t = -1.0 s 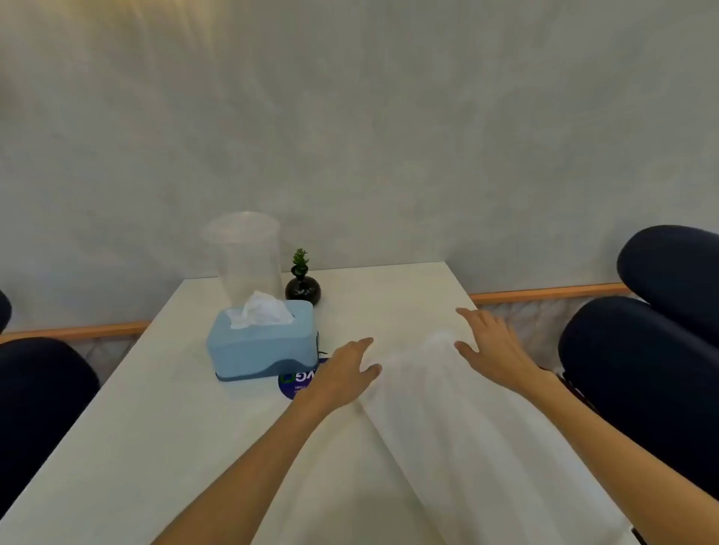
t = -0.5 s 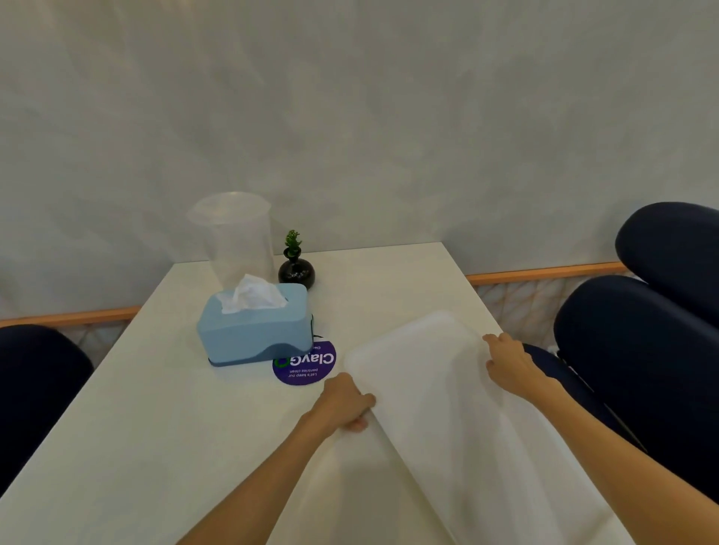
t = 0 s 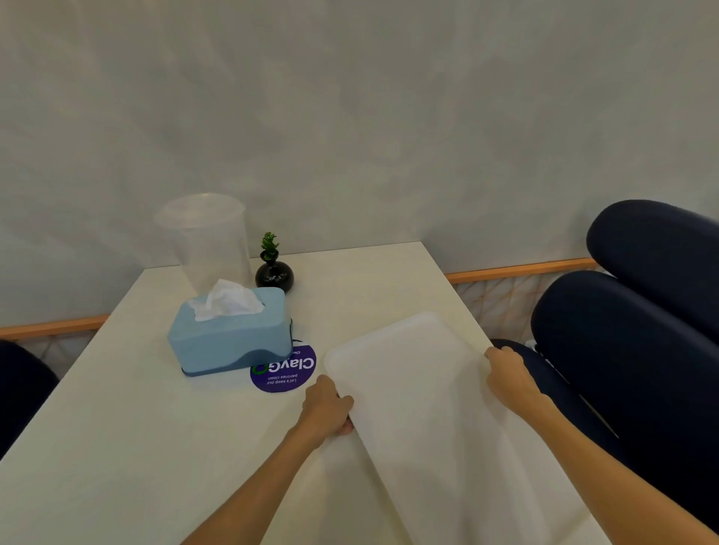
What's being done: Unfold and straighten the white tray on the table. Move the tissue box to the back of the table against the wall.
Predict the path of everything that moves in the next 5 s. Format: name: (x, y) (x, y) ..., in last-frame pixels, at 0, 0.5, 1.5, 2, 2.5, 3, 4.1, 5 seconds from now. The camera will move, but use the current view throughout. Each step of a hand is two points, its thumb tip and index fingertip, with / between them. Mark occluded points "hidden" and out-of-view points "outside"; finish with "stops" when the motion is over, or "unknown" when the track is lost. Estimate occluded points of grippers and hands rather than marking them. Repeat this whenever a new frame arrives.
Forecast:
white plastic tray: (452, 436) (439, 427) (445, 428) (452, 409) stops
light blue tissue box: (231, 330) (231, 330) (231, 330) (231, 330) (231, 323) (237, 314) (372, 253) (370, 243)
left hand: (346, 401)/(340, 397) (338, 369)/(333, 366) (335, 359)/(328, 356) (211, 302)/(208, 297) (178, 317)/(178, 327) (182, 317)/(184, 310) (340, 250)/(340, 252) (346, 238)/(335, 241)
right hand: (496, 369)/(490, 359) (492, 372)/(491, 363) (464, 345)/(460, 331) (320, 316)/(319, 307) (276, 306)/(283, 317) (273, 305)/(286, 303) (398, 247)/(402, 253) (399, 231)/(406, 239)

